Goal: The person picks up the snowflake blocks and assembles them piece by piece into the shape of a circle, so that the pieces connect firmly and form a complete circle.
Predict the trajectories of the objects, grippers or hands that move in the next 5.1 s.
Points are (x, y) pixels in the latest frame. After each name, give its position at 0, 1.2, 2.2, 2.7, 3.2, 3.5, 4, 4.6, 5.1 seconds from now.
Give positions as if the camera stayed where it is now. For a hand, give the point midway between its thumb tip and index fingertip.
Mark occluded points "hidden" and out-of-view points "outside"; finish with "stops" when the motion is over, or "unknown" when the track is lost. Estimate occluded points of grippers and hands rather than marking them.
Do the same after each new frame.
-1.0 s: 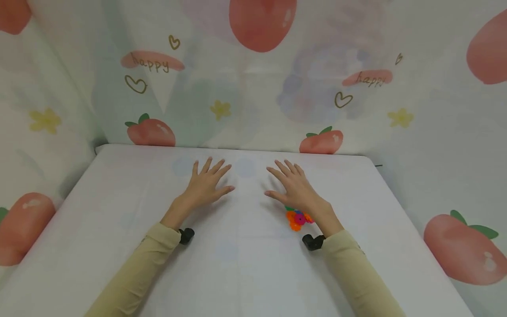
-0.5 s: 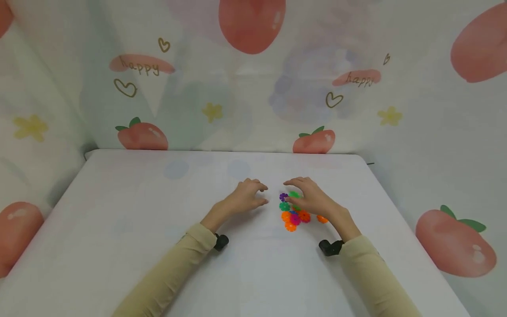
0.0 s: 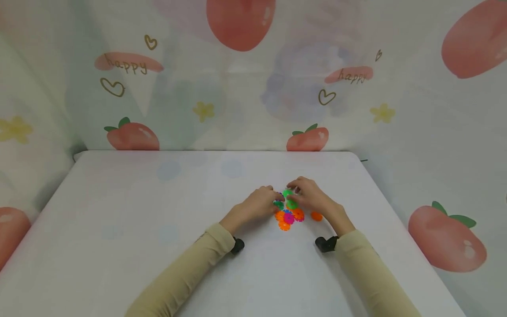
dark green snowflake block: (279, 204) (239, 191) (226, 186) (223, 186) (221, 193) (221, 197) (216, 200) stops
light green snowflake block: (287, 193) (269, 188) (232, 186) (228, 187) (228, 190) (228, 194) (219, 192) stops
left hand: (290, 206) (251, 191) (234, 187) (233, 188) (233, 187) (234, 191) (227, 193) stops
right hand: (296, 193) (278, 188) (242, 183) (239, 184) (238, 187) (236, 188) (249, 188) (283, 194) (287, 197)

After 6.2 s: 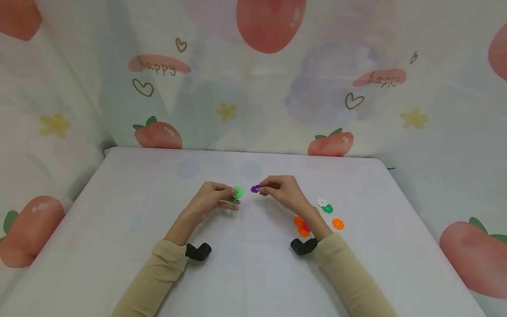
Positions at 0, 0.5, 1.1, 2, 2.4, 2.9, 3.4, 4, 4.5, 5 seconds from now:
dark green snowflake block: (234, 201) (235, 201) (235, 202) (230, 207) (232, 208) (229, 208) (229, 210) (231, 208) stops
light green snowflake block: (238, 192) (237, 193) (238, 196) (232, 199) (232, 201) (229, 201) (228, 203) (229, 200) stops
purple snowflake block: (255, 188) (246, 189) (244, 191) (235, 188) (237, 193) (235, 192) (236, 194) (236, 191) stops
pink snowflake block: (310, 224) (310, 224) (310, 224) (310, 224) (310, 224) (310, 224) (310, 224) (310, 224) (308, 221) (303, 208)
right hand: (268, 189) (259, 189) (256, 189) (250, 188) (254, 190) (263, 192) (282, 192) (314, 212) (312, 220) (310, 210)

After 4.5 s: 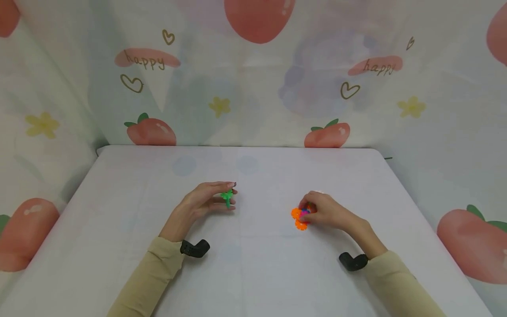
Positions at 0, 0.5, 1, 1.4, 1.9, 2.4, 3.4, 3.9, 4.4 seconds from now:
dark green snowflake block: (228, 203) (228, 204) (229, 204) (230, 205) (230, 206) (230, 207) (237, 209) (237, 212) (236, 213)
light green snowflake block: (227, 195) (227, 196) (228, 196) (229, 198) (230, 199) (230, 199) (234, 202) stops
pink snowflake block: (305, 215) (299, 202) (277, 192) (257, 184) (247, 182) (245, 183) (239, 185) (239, 186) (238, 189)
right hand: (309, 214) (307, 204) (287, 190) (267, 183) (257, 180) (254, 181) (249, 182) (249, 183) (264, 183)

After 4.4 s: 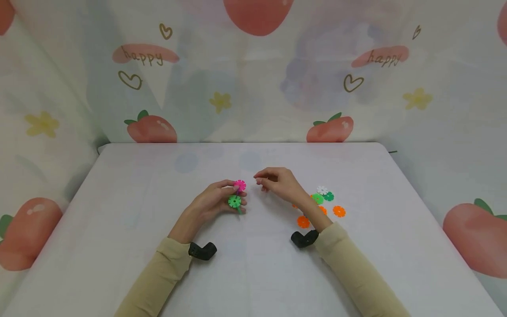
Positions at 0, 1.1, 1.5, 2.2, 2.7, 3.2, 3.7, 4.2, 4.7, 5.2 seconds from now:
dark green snowflake block: (238, 210) (239, 213) (238, 213) (237, 213) (238, 216) (238, 217) (238, 218) (240, 221) (239, 223) (243, 223)
light green snowflake block: (234, 202) (233, 203) (234, 204) (233, 205) (234, 207) (233, 208) (233, 209) (234, 212) stops
pink snowflake block: (240, 186) (237, 187) (238, 187) (238, 188) (239, 189) (238, 191) (237, 191) (237, 196) (235, 198) (235, 199)
orange snowflake block: hidden (297, 203) (287, 197) (252, 184) (245, 184) (243, 186) (240, 186) (239, 188) stops
right hand: (266, 180) (305, 202) (296, 196) (264, 183) (259, 184) (256, 185) (253, 185) (253, 185) (258, 186) (289, 197)

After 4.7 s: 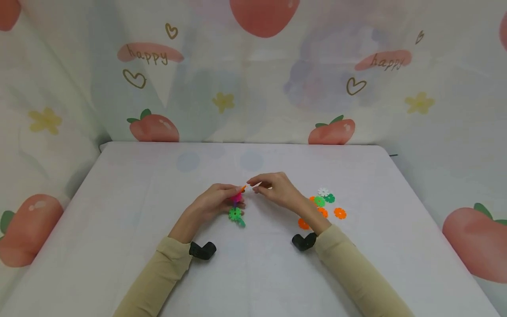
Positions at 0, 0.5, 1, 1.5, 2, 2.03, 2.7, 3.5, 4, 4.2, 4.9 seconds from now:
dark green snowflake block: (241, 223) (244, 224) (245, 223) (245, 224) (245, 225) (245, 225) (245, 224) (245, 225) (245, 224) (245, 224) (250, 219)
orange snowflake block: hidden hidden (313, 202) (312, 201) (310, 199) (309, 198) (273, 185) (247, 185) (245, 183) stops
right hand: (260, 186) (291, 198) (316, 203) (318, 201) (316, 199) (315, 198) (283, 185) (257, 183) (257, 182) (256, 182) (253, 183)

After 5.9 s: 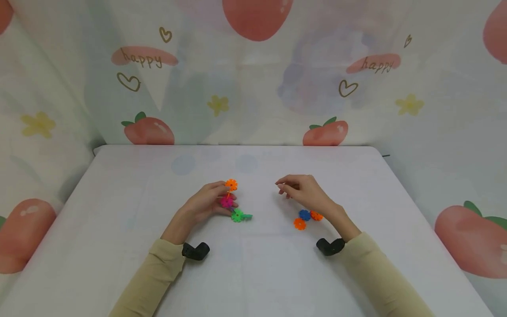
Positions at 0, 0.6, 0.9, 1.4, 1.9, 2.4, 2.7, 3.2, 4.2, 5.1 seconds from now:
orange snowflake block: (231, 185) (229, 186) (228, 186) (227, 184) (228, 184) (230, 184) (229, 186) (230, 188) (231, 189) (226, 193)
light green snowflake block: (310, 204) (310, 204) (310, 203) (286, 196) (254, 184) (240, 180) (239, 180) (238, 182) (237, 182) (230, 184)
right hand: (287, 187) (319, 200) (318, 203) (295, 194) (264, 183) (252, 180) (249, 180) (248, 183) (252, 180) (305, 195)

